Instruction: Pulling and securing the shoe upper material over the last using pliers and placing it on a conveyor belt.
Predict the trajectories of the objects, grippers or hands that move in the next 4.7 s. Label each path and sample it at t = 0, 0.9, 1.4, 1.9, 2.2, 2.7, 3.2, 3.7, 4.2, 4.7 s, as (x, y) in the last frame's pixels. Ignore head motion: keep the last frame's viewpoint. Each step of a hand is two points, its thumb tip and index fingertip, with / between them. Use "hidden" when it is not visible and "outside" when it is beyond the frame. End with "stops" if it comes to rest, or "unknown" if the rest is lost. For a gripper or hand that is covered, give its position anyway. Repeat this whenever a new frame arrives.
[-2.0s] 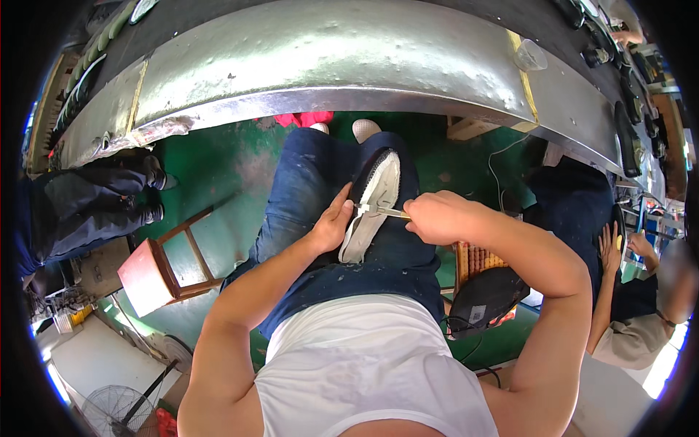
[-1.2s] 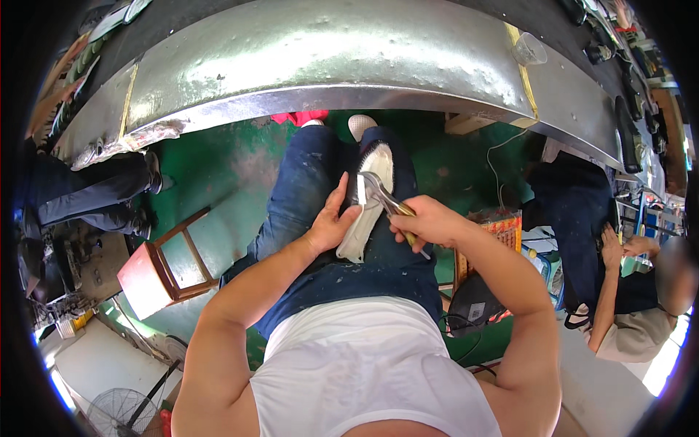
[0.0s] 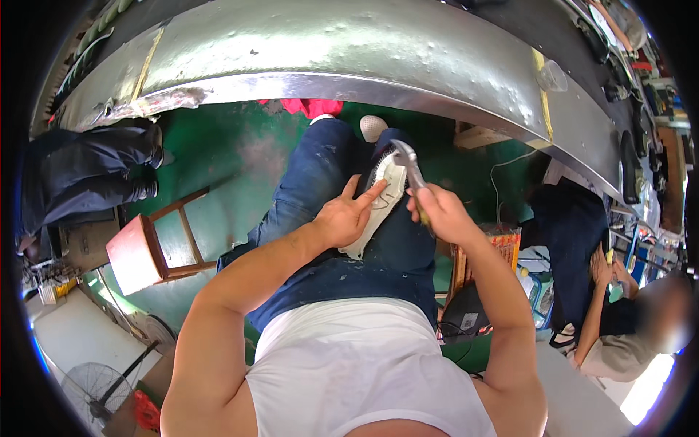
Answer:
metal lasting pliers: (414, 177) (376, 235) (438, 199) (490, 69) (486, 64) (486, 65) (485, 72) (479, 78) (483, 86) (481, 80)
black shoe on a green last with white insole: (376, 201) (378, 204) (374, 204) (387, 72) (394, 36) (414, 3) outside outside stops
left hand: (365, 208)/(381, 180) (360, 239)/(348, 188) (345, 235)/(348, 190) (325, 71)/(396, 80) (333, 48)/(395, 51) (404, 85)/(372, 23) (431, 7)/outside outside outside outside
right hand: (418, 192)/(409, 202) (385, 247)/(399, 246) (442, 221)/(432, 217) (494, 88)/(510, 76) (493, 80)/(508, 72) (493, 83)/(509, 73) (493, 90)/(509, 78) (488, 97)/(503, 79) stops

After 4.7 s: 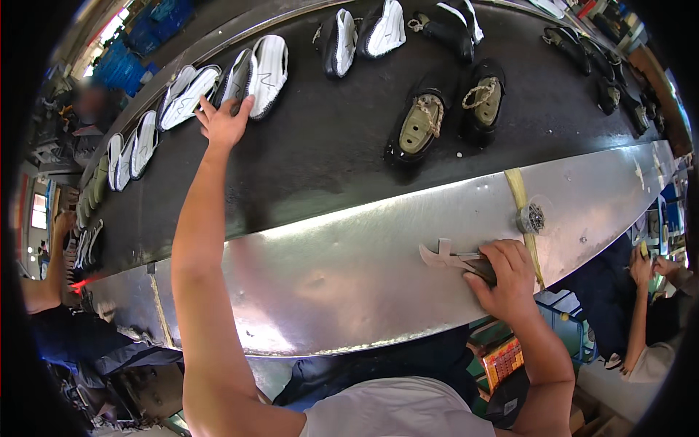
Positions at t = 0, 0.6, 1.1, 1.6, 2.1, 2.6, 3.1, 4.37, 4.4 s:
metal lasting pliers: (460, 261) (452, 257) (442, 240) (454, 333) (399, 393) (392, 373) (384, 381) (404, 379) (402, 378)
black shoe on a green last with white insole: (266, 75) (257, 147) (232, 285) (275, 355) (364, 399) (361, 396) (359, 395) (389, 379) (388, 379)
black shoe on a green last with white insole: (235, 81) (218, 142) (178, 291) (189, 297) stops
left hand: (247, 96)/(225, 98) (223, 174)/(205, 178) (245, 308)/(202, 274) (262, 348)/(237, 299) (356, 383)/(342, 360) (347, 378)/(346, 362) (346, 383)/(345, 366) (372, 388)/(372, 386) (373, 388)/(372, 386)
right hand: (472, 277)/(485, 250) (465, 271)/(478, 247) (453, 261)/(469, 234) (467, 348)/(475, 328) (406, 412)/(401, 403) (393, 388)/(396, 381) (394, 398)/(396, 384) (414, 396)/(415, 391) (414, 393)/(417, 386)

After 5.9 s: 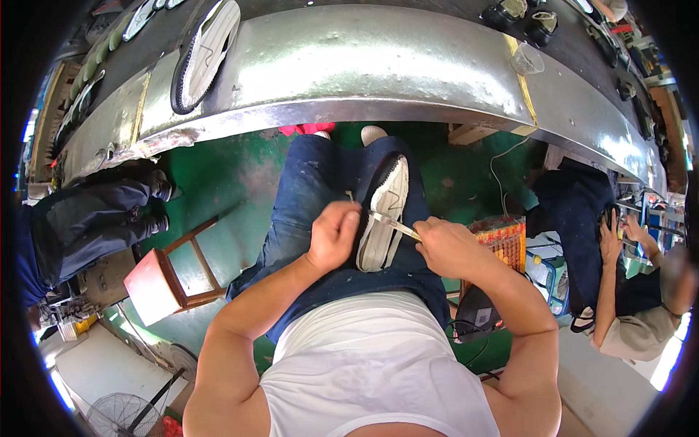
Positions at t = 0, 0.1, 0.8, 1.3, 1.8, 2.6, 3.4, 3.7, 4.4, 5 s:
metal lasting pliers: (395, 225) (393, 226) (393, 210) (394, 191) (389, 207) (429, 211) (400, 229) (396, 238) (390, 237) (404, 221)
black shoe on a green last with white insole: (382, 213) (377, 214) (376, 210) (377, 212) (374, 212) (364, 208) (374, 211) (380, 212) (378, 208) (385, 206)
left hand: (356, 216)/(356, 209) (356, 214)/(353, 192) (368, 216)/(368, 182) (368, 214)/(380, 190) (369, 220)/(346, 188) (379, 165)/(372, 176) (354, 215)/(358, 193) (366, 248)/(350, 196) (347, 204)/(350, 196) (369, 223)/(373, 194)
right hand: (420, 246)/(422, 235) (415, 244)/(419, 235) (394, 234)/(400, 231) (400, 205)/(411, 210) (398, 222)/(407, 224) (437, 211)/(419, 224) (411, 246)/(418, 242) (419, 253)/(415, 224) (413, 251)/(409, 231) (416, 236)/(418, 224)

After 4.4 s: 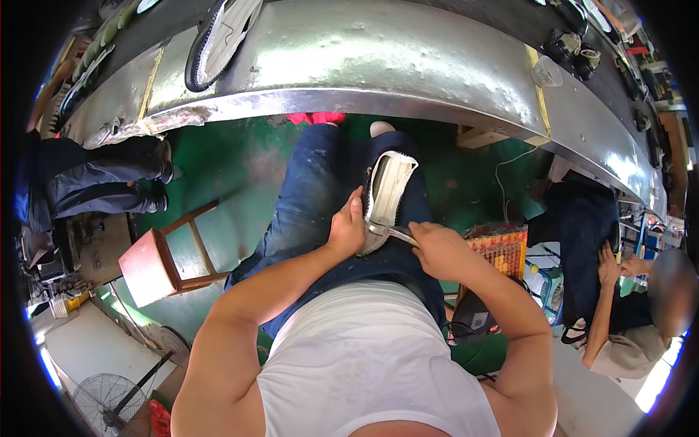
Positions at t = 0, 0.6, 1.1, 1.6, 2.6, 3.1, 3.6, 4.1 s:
metal lasting pliers: (395, 234) (410, 219) (411, 181) (410, 200) (417, 161) (413, 167) (498, 62) (484, 65)
black shoe on a green last with white insole: (384, 203) (394, 201) (393, 198) (390, 202) (374, 209) (372, 204) (299, 18) outside
left hand: (355, 197)/(357, 190) (375, 218)/(382, 189) (382, 213)/(391, 184) (379, 225)/(382, 188) (370, 163)/(384, 169) (379, 179)/(367, 154) (269, 123)/(240, 22) outside
right hand: (417, 250)/(415, 229) (421, 234)/(424, 223) (419, 196)/(426, 189) (413, 218)/(424, 216) (397, 174)/(400, 170) (391, 189)/(399, 181) (498, 79)/(515, 70) (492, 84)/(505, 72)

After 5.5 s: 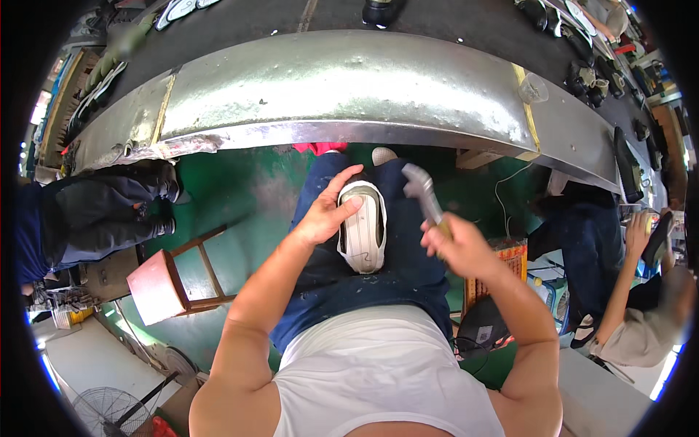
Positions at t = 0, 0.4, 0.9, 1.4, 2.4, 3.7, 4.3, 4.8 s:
metal lasting pliers: (428, 203) (397, 229) (387, 215) (394, 201) (426, 217) (392, 249) (414, 215) (396, 203)
black shoe on a green last with white insole: (362, 224) (365, 227) (361, 226) (363, 227) (386, 219) stops
left hand: (360, 202)/(361, 170) (358, 203)/(361, 174) (353, 198)/(357, 176) (357, 196)/(356, 172) (373, 246)/(368, 210) (356, 209)/(364, 205) (381, 224)/(380, 194) (377, 238)/(366, 207)
right hand: (430, 232)/(426, 229) (399, 242)/(389, 245) (386, 228)/(391, 219) (396, 225)/(401, 219) (413, 235)/(414, 233) (404, 268)/(405, 253) (424, 241)/(429, 239) (403, 220)/(414, 220)

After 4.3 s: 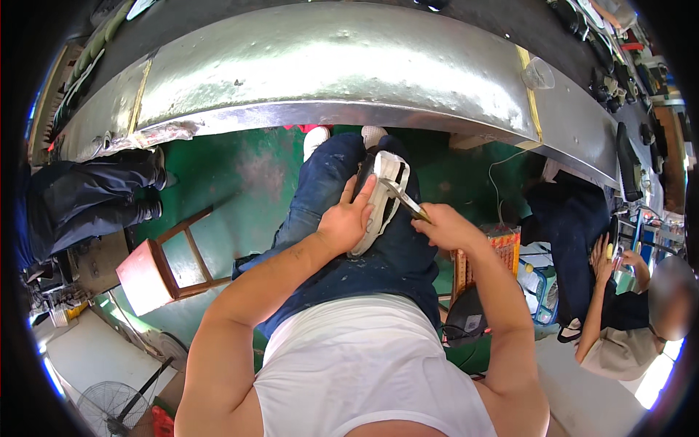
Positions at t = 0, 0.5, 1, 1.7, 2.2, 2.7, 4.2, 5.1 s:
metal lasting pliers: (405, 200) (387, 187) (382, 219) (424, 216) (402, 223) (395, 233) (383, 270) (407, 234)
black shoe on a green last with white insole: (379, 201) (375, 203) (377, 205) (360, 219) (372, 222) stops
left hand: (369, 209)/(370, 177) (365, 224)/(355, 190) (364, 231)/(346, 191) (380, 196)/(367, 171) (367, 212)/(361, 212) (377, 200)/(371, 186) (376, 232)/(357, 190) (356, 254)/(348, 215)
right hand: (414, 229)/(420, 226) (393, 206)/(405, 205) (388, 236)/(398, 233) (419, 242)/(419, 237) (408, 245)/(414, 246) (391, 244)/(389, 252) (408, 278)/(411, 274) (398, 252)/(398, 249)

